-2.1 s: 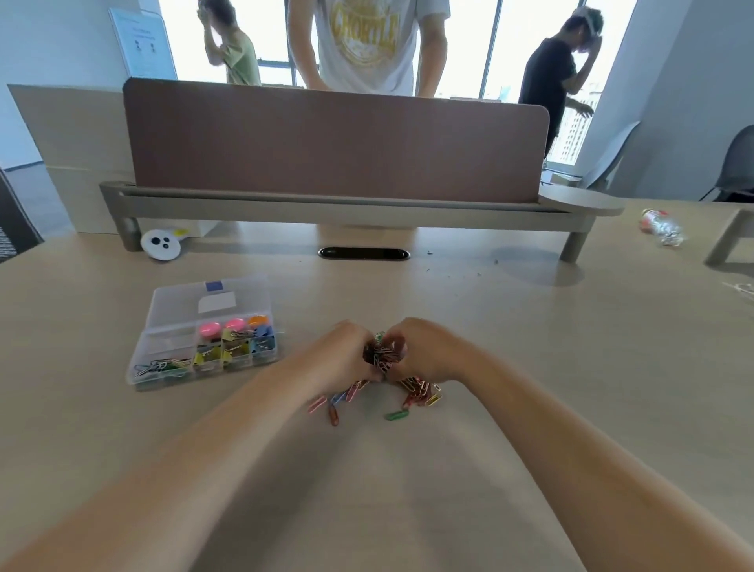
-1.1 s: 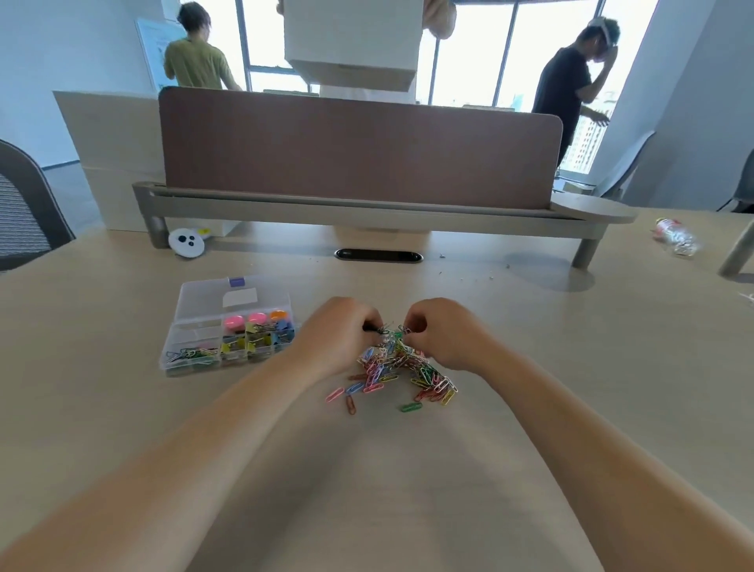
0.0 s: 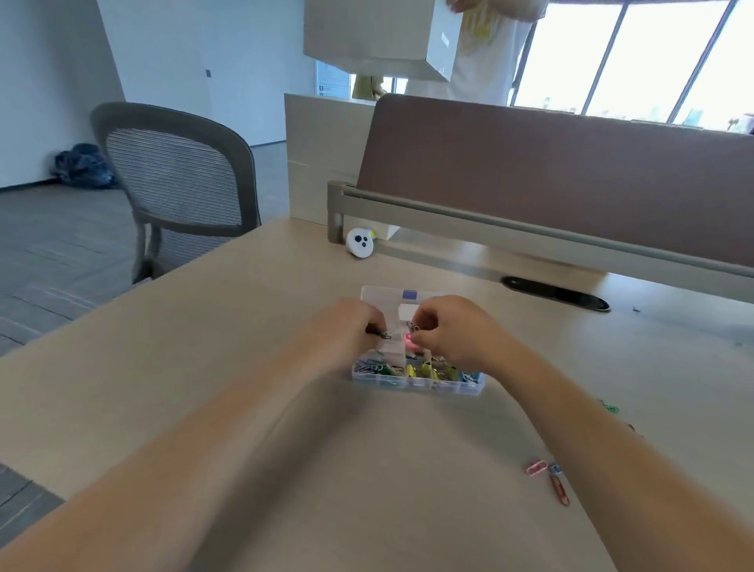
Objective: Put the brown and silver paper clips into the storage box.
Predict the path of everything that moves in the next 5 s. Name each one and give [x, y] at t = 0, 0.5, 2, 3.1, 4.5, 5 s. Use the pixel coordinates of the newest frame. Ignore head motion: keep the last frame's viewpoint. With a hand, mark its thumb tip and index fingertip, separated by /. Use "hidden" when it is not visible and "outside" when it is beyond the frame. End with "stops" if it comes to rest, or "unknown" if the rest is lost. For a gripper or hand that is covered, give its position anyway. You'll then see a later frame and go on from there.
small bunch of paper clips: [413, 328] [402, 326] [379, 332] hidden hidden hidden
tangle of red-brown paper clips: hidden hidden hidden hidden [648, 438] [666, 427]
left hand: [377, 336]/[383, 334] [375, 342]/[387, 341] [362, 311]/[364, 317] [548, 387]/[544, 392] [619, 436]/[617, 443] [628, 416]/[626, 420]
right hand: [413, 333]/[419, 337] [400, 329]/[404, 329] [377, 334]/[378, 330] [575, 389]/[567, 387] [650, 452]/[628, 432] [657, 434]/[654, 428]

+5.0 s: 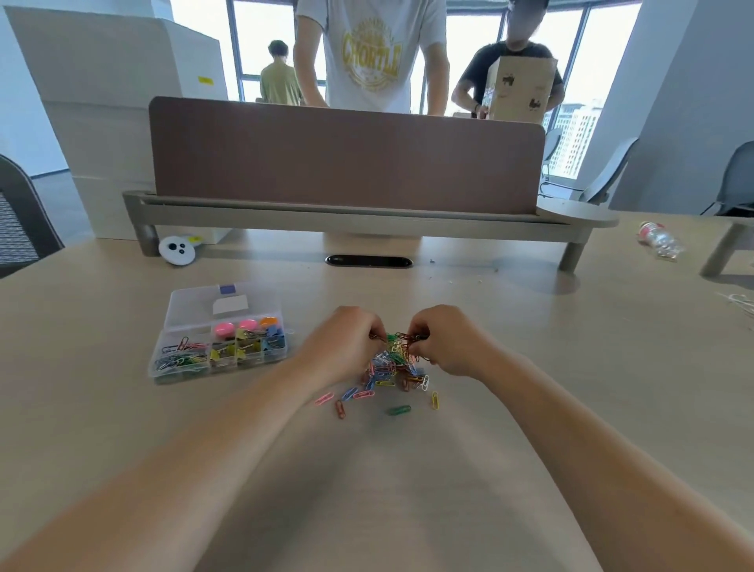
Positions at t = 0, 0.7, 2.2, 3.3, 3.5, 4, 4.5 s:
small bunch of red paper clips: [379, 337] [354, 341] [178, 323] [176, 326] hidden hidden hidden
tangle of red-brown paper clips: [415, 337] [395, 337] [189, 311] stops
left hand: [382, 337]/[385, 340] [356, 337]/[360, 343] [174, 320]/[184, 325] [178, 329]/[189, 325] [178, 330]/[184, 325] [176, 318]/[190, 320] [177, 325]/[190, 324]
right hand: [409, 344]/[409, 341] [392, 344]/[393, 341] [198, 316]/[200, 315] [199, 322]/[197, 323] [197, 321]/[197, 320] stops

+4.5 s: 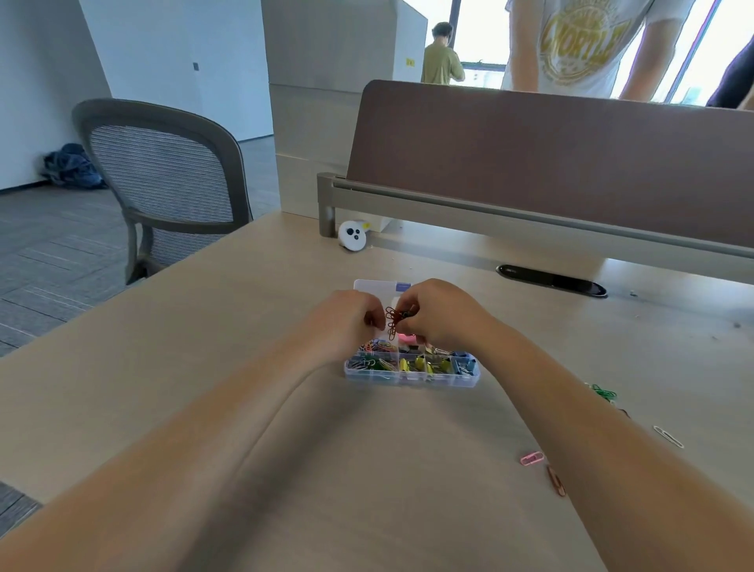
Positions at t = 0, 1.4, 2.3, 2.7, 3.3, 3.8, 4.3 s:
tangle of red-brown paper clips: [394, 320] [386, 323] [373, 335] [375, 346] stops
left hand: [372, 323]/[383, 325] [360, 318]/[374, 316] [342, 326]/[354, 326] [353, 321]/[365, 325] [362, 325]/[367, 325] [363, 329]/[369, 335] [363, 326]/[370, 332]
right hand: [398, 324]/[393, 320] [388, 328]/[384, 322] [375, 337]/[372, 325] [379, 334]/[375, 330] [382, 334]/[377, 329] [387, 332]/[382, 329] [391, 325]/[387, 326]

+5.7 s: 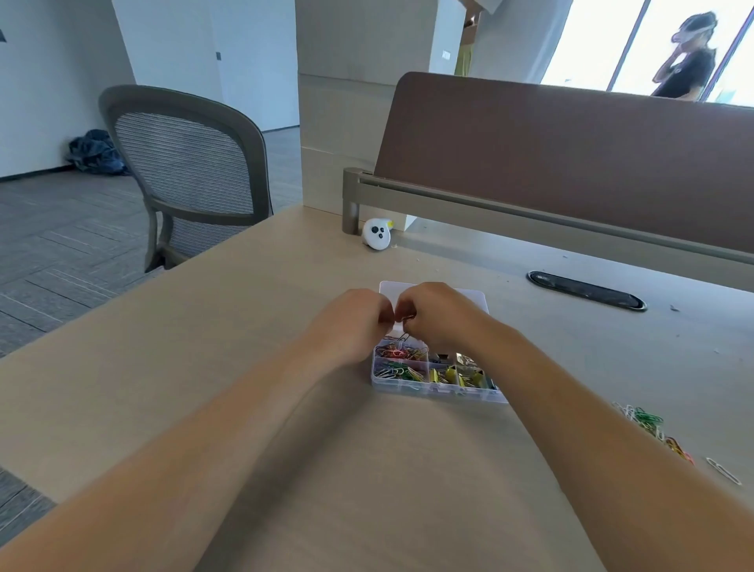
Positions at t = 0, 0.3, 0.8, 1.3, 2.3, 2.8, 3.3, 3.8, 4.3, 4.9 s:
left hand: [383, 316]/[390, 324] [380, 313]/[389, 322] [382, 314]/[390, 323] [394, 321]/[406, 327] [390, 325]/[403, 325] [387, 341]/[398, 354] [391, 319]/[408, 326] [566, 379]/[571, 386] [647, 436]/[656, 408] [644, 444]/[667, 454]
right hand: [410, 321]/[393, 316] [408, 321]/[393, 317] [413, 319]/[396, 314] [437, 322]/[419, 320] [429, 329]/[411, 331] [426, 347]/[415, 351] [428, 339]/[420, 344] [605, 394]/[588, 394] [753, 467]/[708, 438] [747, 473]/[669, 440]

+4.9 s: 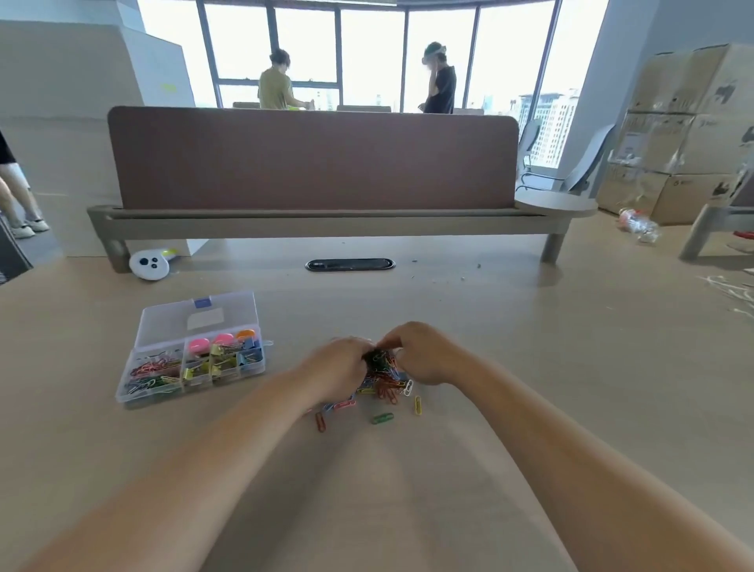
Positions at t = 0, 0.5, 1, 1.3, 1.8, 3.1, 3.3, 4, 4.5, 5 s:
bunch of silver paper clips: hidden hidden hidden [341, 381] [350, 373] [327, 357] [295, 347] [154, 335] [164, 345] [156, 354]
bunch of mixed paper clips: hidden hidden hidden [359, 378] [365, 371] [351, 350] [317, 338] [167, 316] [172, 317] [164, 317]
left hand: [353, 361]/[377, 362] [349, 381]/[349, 355] [340, 422]/[325, 380] [351, 404]/[334, 363] [358, 385]/[352, 377] [325, 354]/[322, 355] [292, 346]/[290, 350] [147, 338]/[149, 337] [164, 343]/[165, 342] [143, 334]/[157, 335]
right hand: [409, 353]/[375, 352] [408, 364]/[387, 356] [362, 407]/[368, 392] [356, 393]/[351, 359] [365, 385]/[369, 371] [352, 354]/[354, 353] [319, 341]/[324, 342] [180, 323]/[187, 322] [176, 321]/[182, 320] [170, 322]/[175, 320]

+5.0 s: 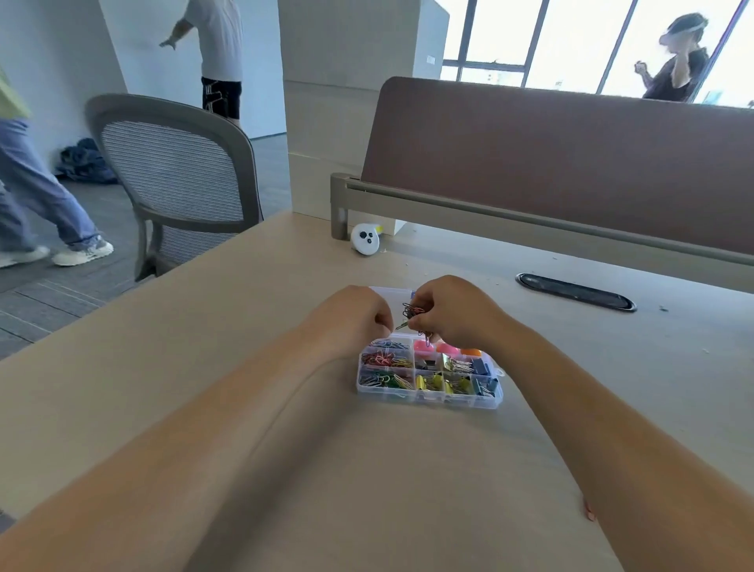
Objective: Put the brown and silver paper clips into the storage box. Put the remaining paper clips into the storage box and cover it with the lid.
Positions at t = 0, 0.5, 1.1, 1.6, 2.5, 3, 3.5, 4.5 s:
bunch of mixed paper clips: [411, 313] [387, 316] [379, 328] [377, 330] [391, 345] stops
left hand: [384, 322]/[392, 326] [374, 309]/[372, 314] [372, 332]/[371, 324] [368, 333]/[368, 331] [376, 328]/[386, 328] [389, 326]/[394, 329] [574, 382]/[568, 386] [715, 497]/[707, 475]
right hand: [409, 316]/[411, 315] [386, 322]/[385, 316] [379, 331]/[373, 327] [385, 333]/[376, 330] [400, 326]/[384, 329] [415, 327]/[402, 330] [603, 382]/[586, 385] [725, 504]/[706, 492]

